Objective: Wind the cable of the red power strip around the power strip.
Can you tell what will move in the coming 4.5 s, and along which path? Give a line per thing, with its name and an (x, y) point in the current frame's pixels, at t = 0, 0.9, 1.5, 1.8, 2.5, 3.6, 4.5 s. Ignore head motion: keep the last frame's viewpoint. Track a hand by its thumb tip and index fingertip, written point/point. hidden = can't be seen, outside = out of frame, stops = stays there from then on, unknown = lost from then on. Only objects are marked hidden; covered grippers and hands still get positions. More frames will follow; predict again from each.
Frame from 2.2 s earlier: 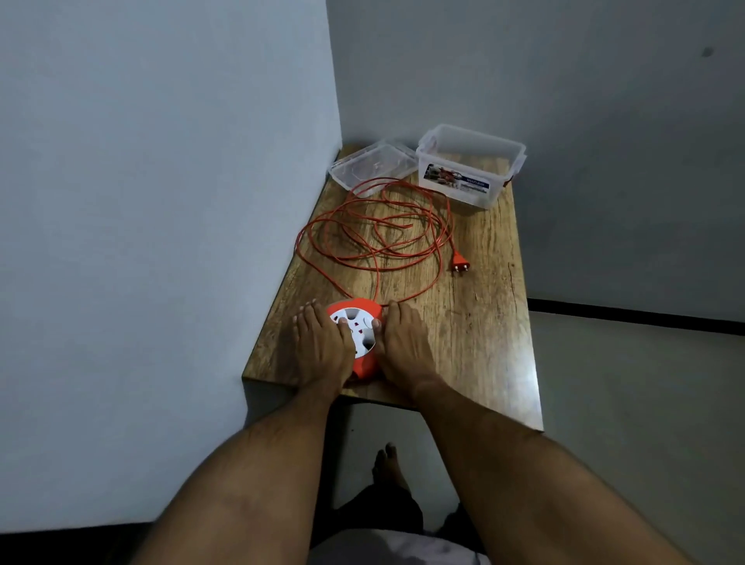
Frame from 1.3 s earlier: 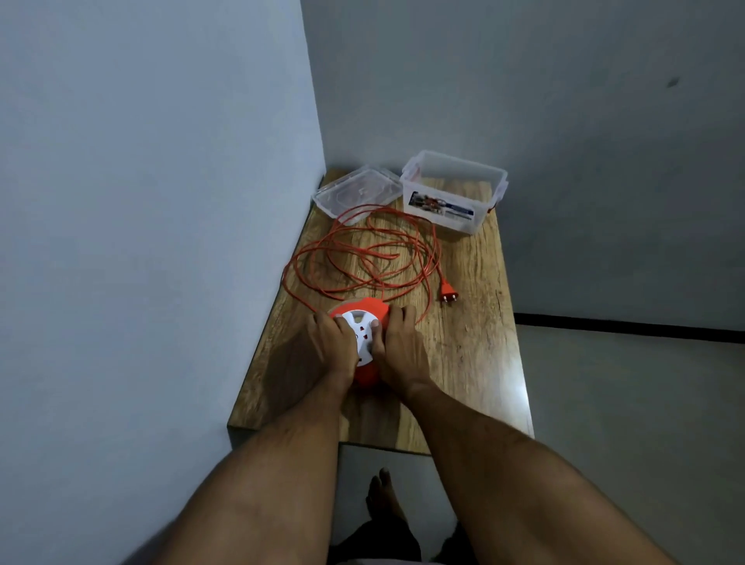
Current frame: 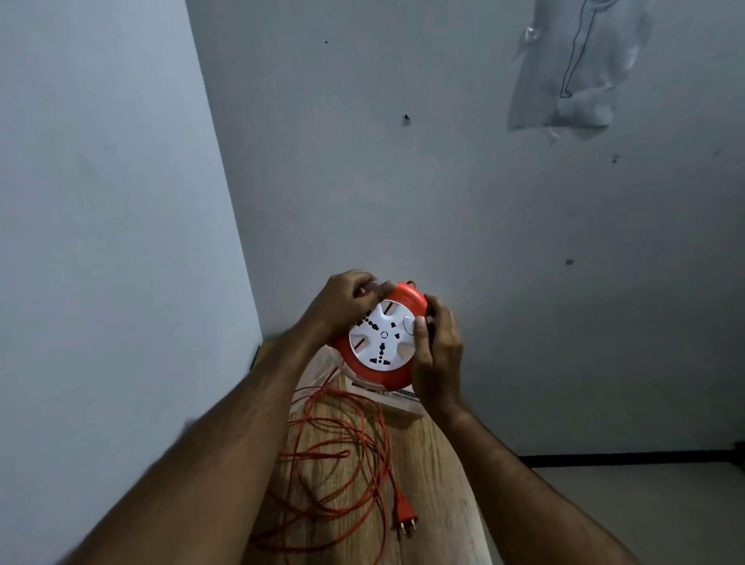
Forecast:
red and white round power strip with cable: (383, 335) (364, 382) (346, 390) (349, 405) (358, 402) (357, 410) (346, 420)
left hand: (392, 283)/(377, 297) (374, 335)/(351, 351) (358, 338)/(333, 358) (374, 349)/(348, 364) (358, 350)/(333, 377) (369, 355)/(337, 379) (370, 364)/(352, 380)
right hand: (424, 315)/(426, 299) (351, 367)/(384, 362) (347, 422)/(337, 387) (341, 437)/(336, 395) (358, 395)/(382, 391) (338, 398)/(374, 385) (346, 448)/(340, 397)

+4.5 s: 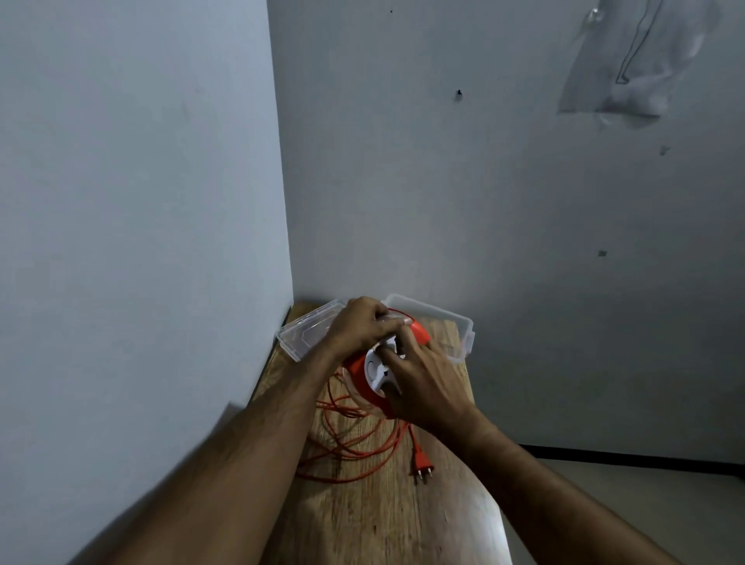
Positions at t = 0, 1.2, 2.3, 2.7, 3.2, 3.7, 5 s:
red and white round power strip with cable: (383, 365) (378, 374) (378, 368) (377, 379) (382, 368) (381, 368) (385, 352)
left hand: (409, 318)/(389, 332) (407, 326)/(391, 337) (400, 319)/(377, 339) (403, 331)/(386, 343) (399, 320)/(371, 340) (400, 326)/(367, 342) (413, 307)/(391, 311)
right hand: (382, 388)/(380, 343) (388, 406)/(366, 365) (374, 397)/(368, 370) (385, 400)/(361, 377) (365, 364)/(390, 342) (384, 361)/(402, 352) (370, 358)/(384, 327)

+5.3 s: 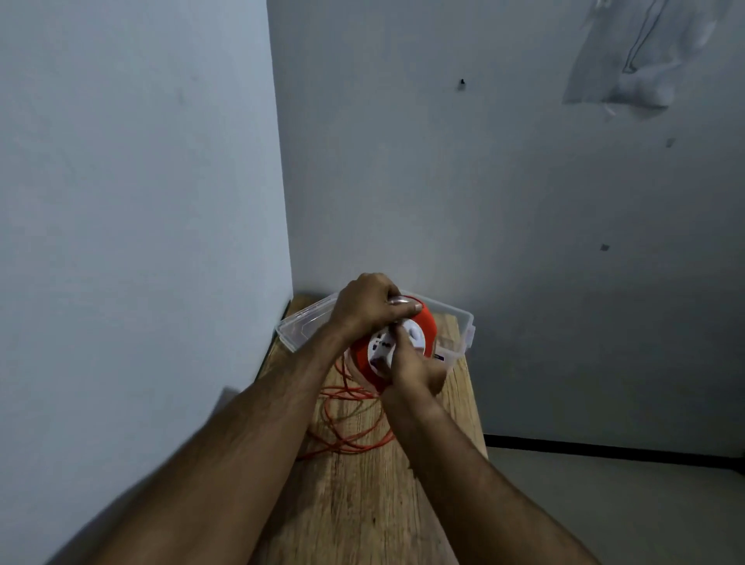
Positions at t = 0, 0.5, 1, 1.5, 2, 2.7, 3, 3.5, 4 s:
red and white round power strip with cable: (392, 345) (377, 347) (384, 346) (390, 347) (378, 351) (381, 350) (388, 346) (378, 350) (373, 352)
left hand: (421, 303)/(396, 304) (405, 301)/(387, 305) (415, 301)/(392, 304) (420, 306)/(392, 310) (408, 303)/(389, 310) (410, 305)/(382, 315) (416, 301)/(390, 307) (410, 308)/(372, 320) (408, 307)/(378, 317)
right hand: (393, 320)/(412, 343) (383, 382)/(363, 350) (371, 368)/(377, 326) (404, 321)/(410, 349) (385, 381)/(365, 353) (368, 353)/(381, 325) (379, 329)/(403, 335) (386, 324)/(395, 328) (378, 377)/(361, 348)

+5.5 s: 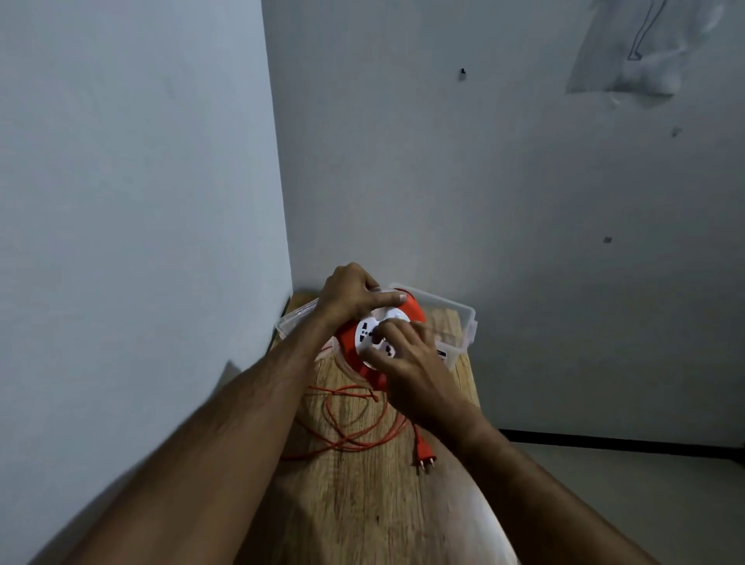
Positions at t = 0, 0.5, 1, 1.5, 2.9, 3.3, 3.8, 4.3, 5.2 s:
red and white round power strip with cable: (380, 337) (374, 352) (387, 345) (391, 344) (387, 346) (386, 344) (379, 353) (375, 355) (383, 345)
left hand: (405, 293)/(375, 309) (410, 307)/(384, 317) (415, 301)/(383, 313) (419, 304)/(385, 313) (414, 303)/(378, 318) (410, 300)/(382, 314) (408, 309)/(377, 322) (409, 312)/(378, 321) (407, 300)/(380, 312)
right hand: (371, 370)/(366, 345) (380, 373)/(364, 352) (369, 348)/(389, 319) (397, 317)/(413, 349) (371, 337)/(400, 319) (387, 327)/(399, 345) (377, 389)/(364, 366) (368, 386)/(363, 346) (381, 339)/(403, 330)

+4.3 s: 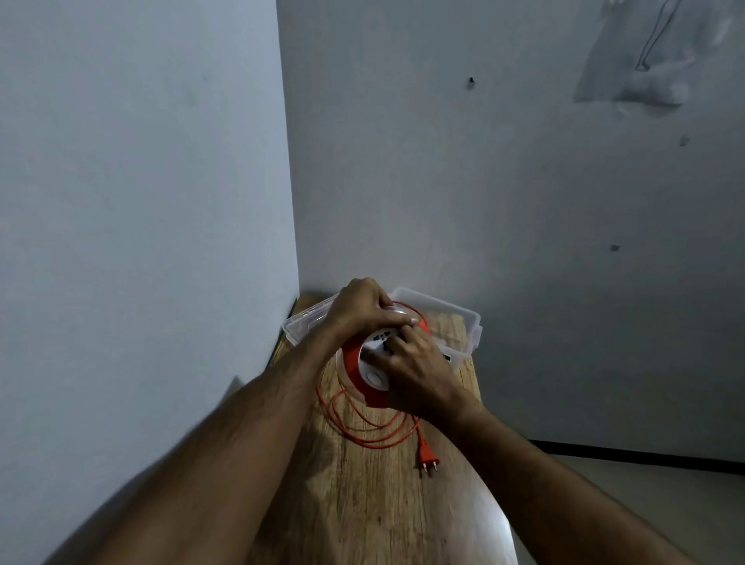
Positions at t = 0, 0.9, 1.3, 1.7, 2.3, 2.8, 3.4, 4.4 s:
red and white round power strip with cable: (381, 356) (388, 347) (378, 357) (377, 364) (379, 356) (392, 350) (381, 350) (393, 347)
left hand: (415, 315)/(384, 323) (413, 303)/(386, 314) (416, 313)/(389, 323) (401, 322)/(390, 330) (404, 313)/(386, 322) (421, 310)/(387, 321) (409, 308)/(380, 319) (419, 305)/(387, 318)
right hand: (373, 387)/(368, 347) (386, 341)/(408, 332) (391, 377)/(372, 360) (400, 377)/(371, 364) (398, 377)/(370, 347) (376, 340)/(407, 330) (388, 344)/(395, 331) (375, 347)/(392, 324)

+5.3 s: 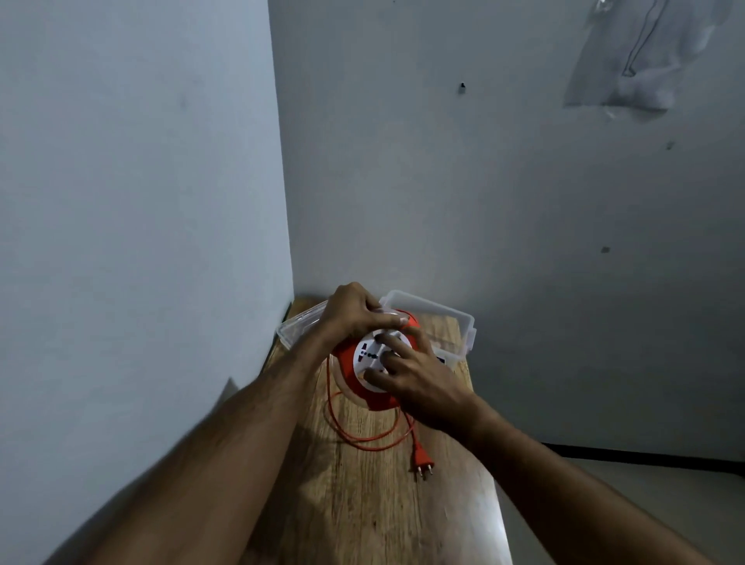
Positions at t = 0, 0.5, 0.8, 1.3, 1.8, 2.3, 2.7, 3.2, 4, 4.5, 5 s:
red and white round power strip with cable: (376, 359) (380, 354) (395, 344) (392, 351) (393, 344) (383, 360) (396, 346) (392, 353) (381, 363) (393, 347) (387, 350)
left hand: (406, 317)/(379, 328) (414, 313)/(387, 323) (423, 304)/(392, 315) (419, 312)/(389, 324) (416, 299)/(395, 304) (416, 317)/(392, 327) (426, 307)/(397, 313) (423, 319)/(394, 322) (411, 321)/(389, 328) (424, 311)/(397, 314) (413, 310)/(378, 323)
right hand: (392, 390)/(368, 365) (378, 387)/(369, 342) (380, 341)/(402, 318) (391, 329)/(412, 347) (380, 362)/(377, 344) (394, 377)/(372, 360) (380, 352)/(397, 325) (397, 329)/(414, 360) (395, 378)/(371, 360) (373, 356)/(389, 326) (386, 342)/(403, 340)

